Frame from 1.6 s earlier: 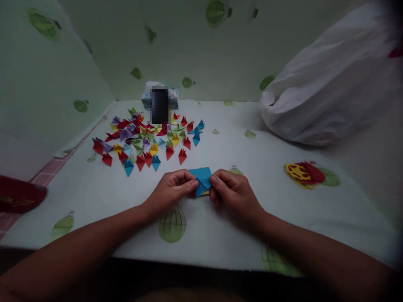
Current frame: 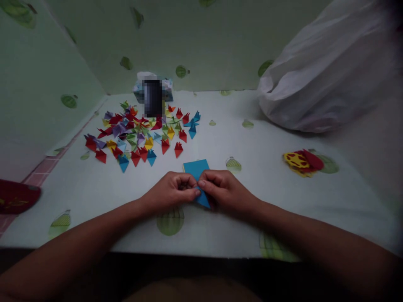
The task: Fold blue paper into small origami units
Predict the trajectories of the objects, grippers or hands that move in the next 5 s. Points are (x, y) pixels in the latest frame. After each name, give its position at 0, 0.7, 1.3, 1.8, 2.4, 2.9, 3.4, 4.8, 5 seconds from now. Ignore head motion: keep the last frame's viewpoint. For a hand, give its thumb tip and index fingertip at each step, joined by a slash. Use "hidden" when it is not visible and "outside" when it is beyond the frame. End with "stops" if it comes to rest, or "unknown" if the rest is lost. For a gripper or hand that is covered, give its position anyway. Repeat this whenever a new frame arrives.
folded blue origami paper: (202, 195) (198, 180) (199, 180) (198, 181) (199, 180) (199, 181) (200, 185) (197, 179) (197, 177)
left hand: (203, 195)/(195, 195) (198, 179)/(190, 182) (202, 179)/(193, 187) (202, 178)/(194, 186) (202, 179)/(194, 186) (203, 178)/(194, 188) (203, 182)/(194, 191) (199, 180)/(196, 180) (202, 183)/(195, 182)
right hand: (196, 181)/(206, 194) (202, 171)/(206, 182) (201, 180)/(204, 187) (199, 187)/(205, 186) (199, 187)/(205, 187) (200, 190)/(206, 188) (200, 187)/(207, 190) (197, 181)/(202, 186) (196, 182)/(203, 186)

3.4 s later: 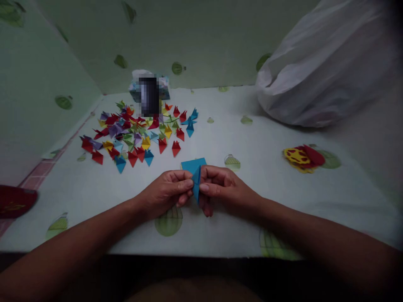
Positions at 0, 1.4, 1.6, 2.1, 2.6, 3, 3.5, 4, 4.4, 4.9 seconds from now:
folded blue origami paper: (196, 185) (194, 178) (194, 176) (194, 180) (193, 175) (195, 172) (199, 176) (197, 178) (196, 183) (194, 183)
left hand: (200, 181)/(191, 190) (197, 179)/(193, 179) (200, 183)/(192, 181) (197, 180)/(192, 181) (191, 181)/(192, 190) (193, 181)/(195, 187) (195, 186)/(193, 195) (191, 181)/(190, 180) (190, 184)/(192, 182) (186, 182)/(192, 178)
right hand: (197, 186)/(204, 189) (194, 181)/(200, 186) (193, 181)/(200, 185) (194, 180)/(201, 186) (193, 177)/(198, 180) (193, 178)/(197, 177) (203, 184)/(200, 179) (207, 182)/(204, 183) (204, 185)/(202, 189) (203, 188)/(204, 200)

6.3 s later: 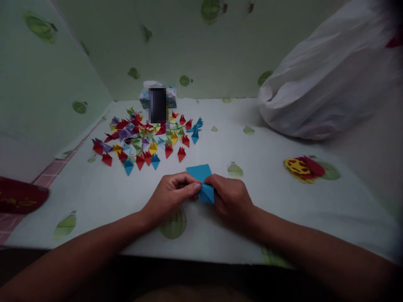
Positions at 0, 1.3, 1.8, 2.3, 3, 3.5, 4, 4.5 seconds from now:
folded blue origami paper: (206, 193) (200, 185) (204, 184) (202, 190) (208, 197) (200, 178) stops
left hand: (202, 185)/(202, 190) (198, 176)/(198, 182) (199, 179)/(197, 187) (198, 184)/(201, 168) (202, 199)/(198, 199) (196, 180)/(196, 181) (195, 179)/(195, 182) (196, 182)/(197, 185)
right hand: (211, 187)/(207, 193) (209, 183)/(206, 179) (209, 180)/(207, 174) (207, 187)/(199, 174) (205, 188)/(194, 164) (208, 181)/(204, 179) (208, 185)/(203, 181) (207, 180)/(206, 186)

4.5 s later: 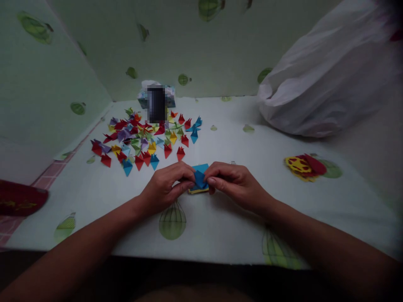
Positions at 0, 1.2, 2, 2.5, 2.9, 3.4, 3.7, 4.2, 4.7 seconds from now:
folded blue origami paper: (200, 180) (201, 183) (201, 191) (202, 193) (201, 193) (201, 194) stops
right hand: (206, 180)/(205, 186) (206, 184)/(205, 190) (206, 189)/(208, 194) (203, 190)/(209, 195) stops

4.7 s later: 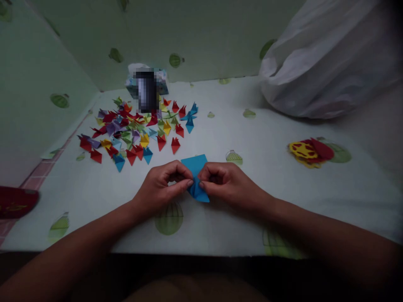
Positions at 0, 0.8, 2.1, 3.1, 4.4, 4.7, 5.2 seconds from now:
folded blue origami paper: (198, 190) (198, 188) (196, 191) (199, 195) (194, 183) stops
right hand: (196, 186)/(206, 189) (201, 181)/(210, 187) (200, 187)/(206, 195) (196, 192)/(201, 196) (196, 184)/(198, 188) (198, 183)/(202, 189) (199, 182)/(203, 188)

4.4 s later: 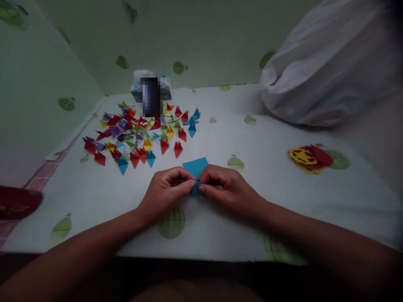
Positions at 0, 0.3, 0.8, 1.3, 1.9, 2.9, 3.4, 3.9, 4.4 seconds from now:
left hand: (196, 182)/(195, 184) (197, 184)/(196, 186) (201, 184)/(199, 184) (195, 178)/(192, 180) (199, 181)/(194, 184) (199, 184)/(192, 189) (195, 174)/(197, 180) (199, 176)/(196, 180) (201, 178)/(196, 179)
right hand: (199, 187)/(201, 192) (201, 187)/(205, 192) (202, 185)/(206, 192) (203, 175)/(205, 180) (198, 185)/(207, 192) (200, 183)/(205, 188) (201, 178)/(205, 184) (200, 179)/(200, 183) (201, 178)/(199, 186)

